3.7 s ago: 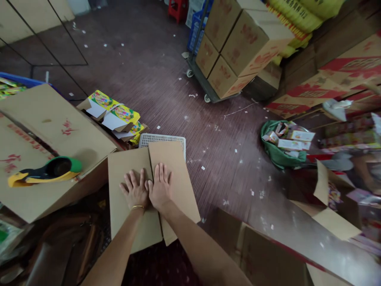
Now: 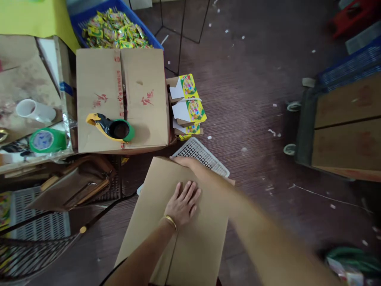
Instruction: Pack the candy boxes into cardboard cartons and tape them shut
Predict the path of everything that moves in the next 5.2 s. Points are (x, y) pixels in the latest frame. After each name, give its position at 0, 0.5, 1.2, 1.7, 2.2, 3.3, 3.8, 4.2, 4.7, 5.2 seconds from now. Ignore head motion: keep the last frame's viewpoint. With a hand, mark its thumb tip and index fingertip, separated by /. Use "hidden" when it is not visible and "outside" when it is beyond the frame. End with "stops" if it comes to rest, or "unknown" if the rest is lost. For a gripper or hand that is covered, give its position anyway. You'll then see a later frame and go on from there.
plain brown cardboard carton: (176, 226) (177, 220) (182, 218) (180, 220) (181, 230) (193, 226) (202, 228) (194, 219) (177, 221) (179, 221)
left hand: (198, 207)/(202, 191) (197, 209)/(203, 194) (199, 209)/(204, 194) (199, 210)/(206, 193) (204, 207)/(215, 195) (208, 207)/(218, 195) (205, 231)/(219, 223) (204, 227)/(218, 221) (204, 205)/(216, 201) (206, 179)/(204, 174)

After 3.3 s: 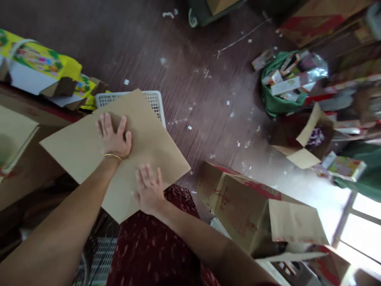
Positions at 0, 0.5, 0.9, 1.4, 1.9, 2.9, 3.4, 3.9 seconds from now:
plain brown cardboard carton: (116, 155) (123, 149) (116, 150) (120, 165) (123, 163) (124, 161) (83, 159) (83, 159)
yellow tape dispenser with green tape roll: outside outside outside outside outside outside (54, 185) (76, 165)
left hand: (132, 133)/(126, 116) (145, 148)/(147, 133) (144, 147)/(147, 132) (127, 135)/(131, 122) (106, 117)/(108, 115) outside (62, 183)/(65, 177) outside/(49, 144)
right hand: (142, 185)/(144, 167) (169, 179)/(172, 167) (192, 164)/(186, 154) (138, 170)/(146, 157) (129, 162)/(140, 151) (118, 162)/(133, 148) unknown

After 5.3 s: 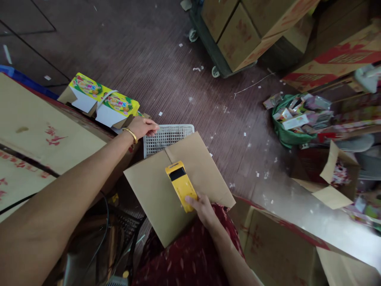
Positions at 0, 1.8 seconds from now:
yellow tape dispenser with green tape roll: (182, 186) (176, 170)
right hand: (186, 199)/(184, 199) (178, 175)/(175, 184)

